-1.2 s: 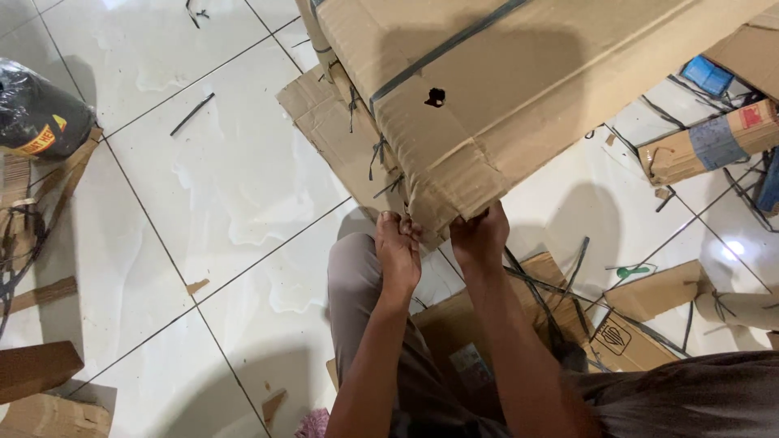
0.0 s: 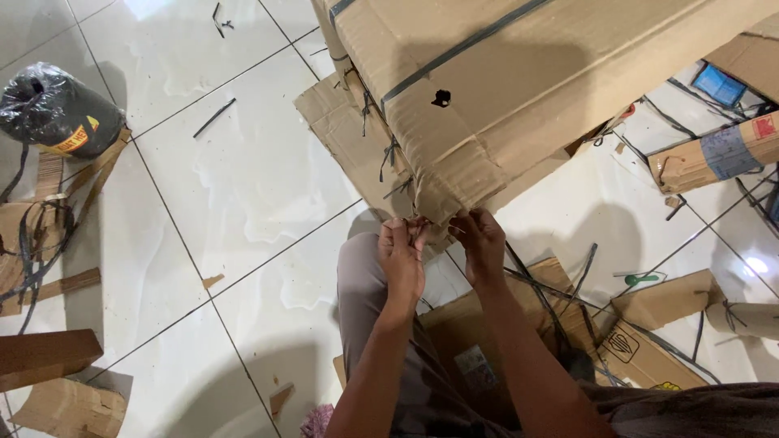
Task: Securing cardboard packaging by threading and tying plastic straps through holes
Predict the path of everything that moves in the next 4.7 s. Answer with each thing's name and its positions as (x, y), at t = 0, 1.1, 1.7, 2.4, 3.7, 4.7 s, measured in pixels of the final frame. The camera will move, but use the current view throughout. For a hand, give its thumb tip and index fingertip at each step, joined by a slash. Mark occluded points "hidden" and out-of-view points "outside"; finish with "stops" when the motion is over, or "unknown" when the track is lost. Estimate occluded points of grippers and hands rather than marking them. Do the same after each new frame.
thin dark plastic strap: (428, 224) (432, 224) (434, 227) (423, 228) (431, 236) (433, 240)
left hand: (399, 218)/(404, 217) (421, 226)/(421, 223) (422, 228)/(415, 227) (429, 232)/(422, 222) (428, 239)/(435, 237) (416, 221)/(422, 216)
right hand: (460, 211)/(466, 214) (444, 232)/(437, 230) (447, 234)/(444, 233) (430, 241)/(423, 243) (439, 238)/(437, 241) (451, 246)/(447, 247)

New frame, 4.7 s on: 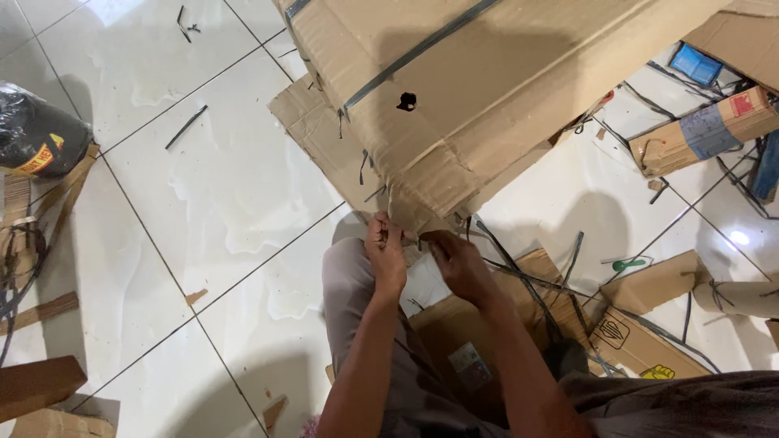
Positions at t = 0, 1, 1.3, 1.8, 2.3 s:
thin dark plastic strap: (411, 237) (433, 246) (440, 250) (483, 256) (516, 269)
left hand: (393, 219)/(400, 213) (402, 239)/(410, 234) (434, 222)/(428, 254) (477, 250)/(472, 253) (503, 268)/(496, 265)
right hand: (429, 243)/(426, 243) (459, 255)/(449, 250) (457, 264)/(447, 262) (490, 271)/(490, 261) (532, 277)/(527, 273)

